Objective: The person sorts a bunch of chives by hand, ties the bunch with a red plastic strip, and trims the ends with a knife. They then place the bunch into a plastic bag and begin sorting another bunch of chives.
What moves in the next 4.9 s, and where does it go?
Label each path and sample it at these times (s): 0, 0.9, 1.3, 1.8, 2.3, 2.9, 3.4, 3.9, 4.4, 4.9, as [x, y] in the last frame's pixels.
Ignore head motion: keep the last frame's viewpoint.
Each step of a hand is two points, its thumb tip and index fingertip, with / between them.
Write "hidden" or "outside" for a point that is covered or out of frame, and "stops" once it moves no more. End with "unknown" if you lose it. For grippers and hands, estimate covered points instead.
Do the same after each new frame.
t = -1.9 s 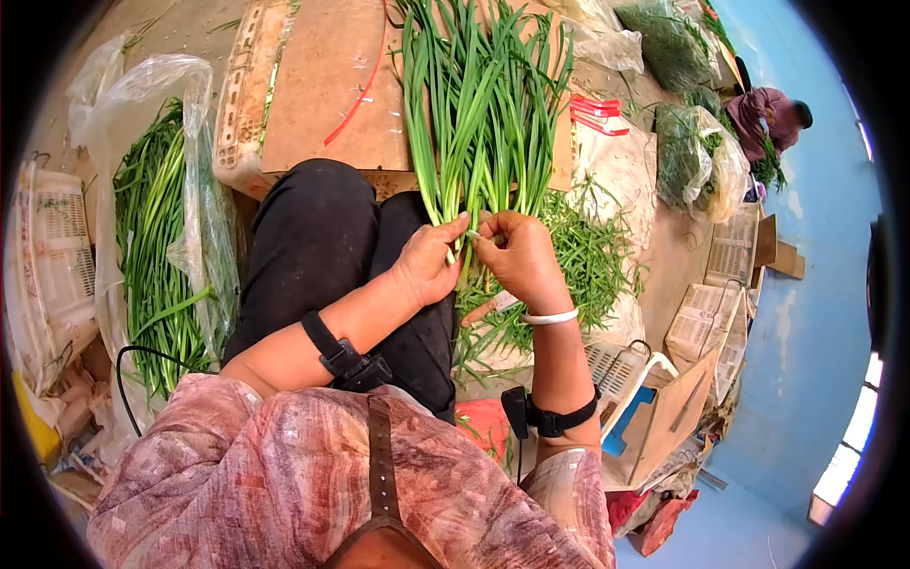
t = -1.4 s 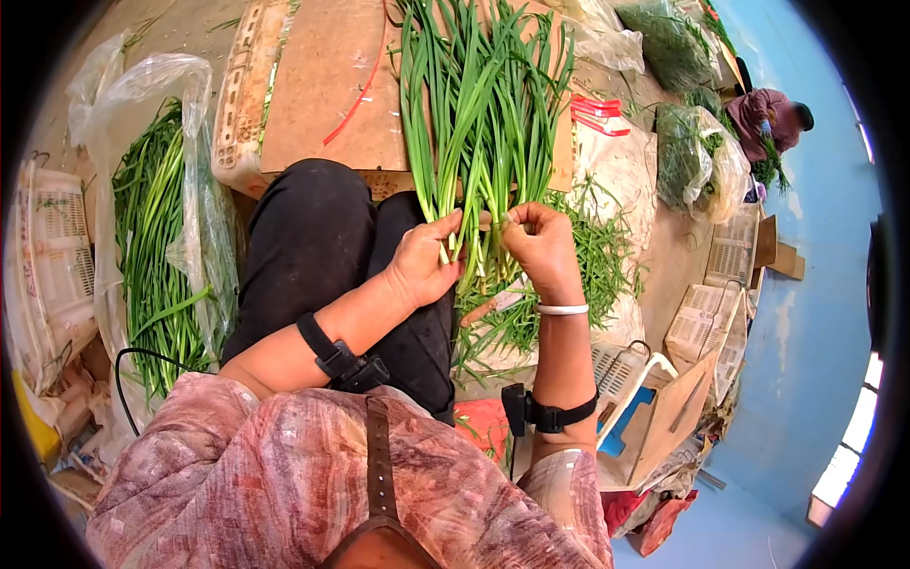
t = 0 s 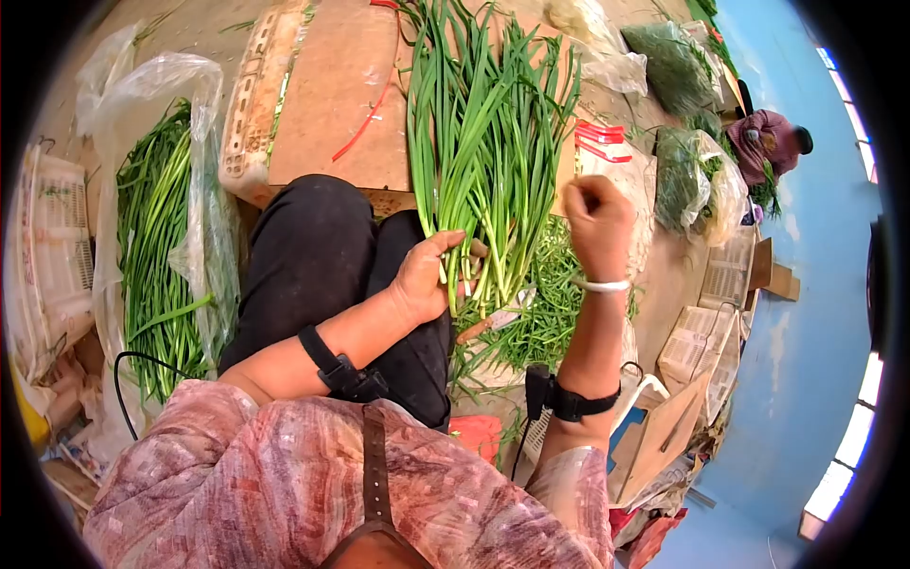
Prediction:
bunch of green chives: [485, 151] [487, 138] [484, 142] [477, 137] [477, 137] [478, 122] [478, 122] [480, 127] [492, 143] [488, 143]
left hand: [454, 229]/[476, 246] [451, 218]/[475, 236] [464, 225]/[485, 234] [462, 227]/[483, 237] [466, 232]/[485, 243] [471, 233]/[482, 244] [467, 230]/[481, 242] [465, 230]/[480, 238] [468, 241]/[477, 245] [471, 241]/[483, 250]
right hand: [568, 183]/[571, 184] [455, 271]/[461, 262] [529, 174]/[528, 167] [495, 97]/[492, 84] [492, 102]/[492, 91] [514, 77]/[506, 67] [532, 92]/[523, 81] [549, 96]/[549, 97] [633, 208]/[642, 212] [429, 65]/[429, 61]

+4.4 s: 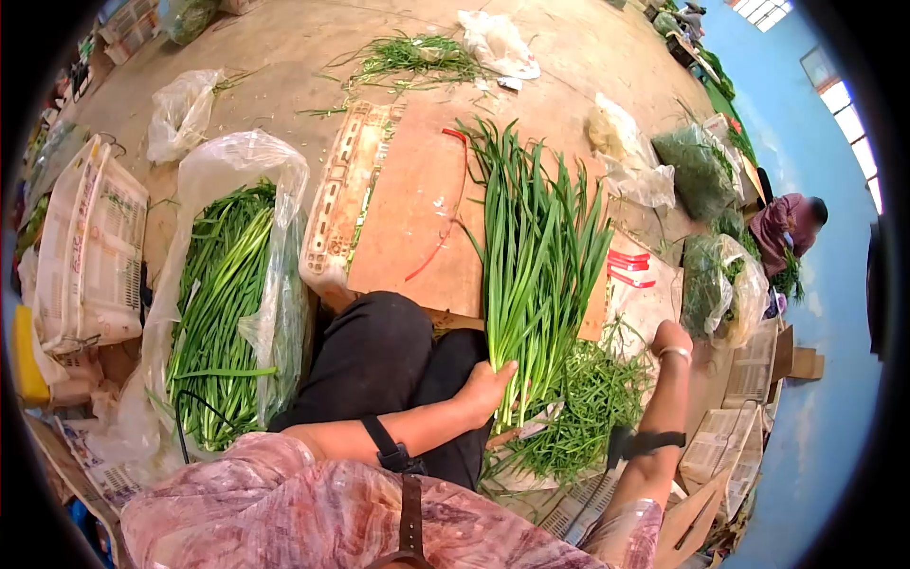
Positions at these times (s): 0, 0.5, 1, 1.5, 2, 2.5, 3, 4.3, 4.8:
bunch of green chives: [537, 276] [534, 277] [532, 266] [532, 270] [535, 285] [539, 292] [531, 283] [581, 283] [532, 289]
left hand: [510, 360]/[517, 364] [514, 361]/[522, 369] [512, 364]/[520, 369] [512, 364]/[521, 374] [512, 349]/[526, 359] [517, 347]/[528, 361] [524, 355]/[531, 357] [523, 378]/[556, 391] [520, 374]/[522, 367]
right hand: [654, 328]/[662, 330] [493, 209]/[493, 203] [476, 206]/[475, 207] [484, 171]/[482, 171] [619, 381]/[640, 374] [580, 352]/[552, 338] [534, 356]/[566, 336] [553, 341]/[549, 320] [526, 328]/[530, 315]

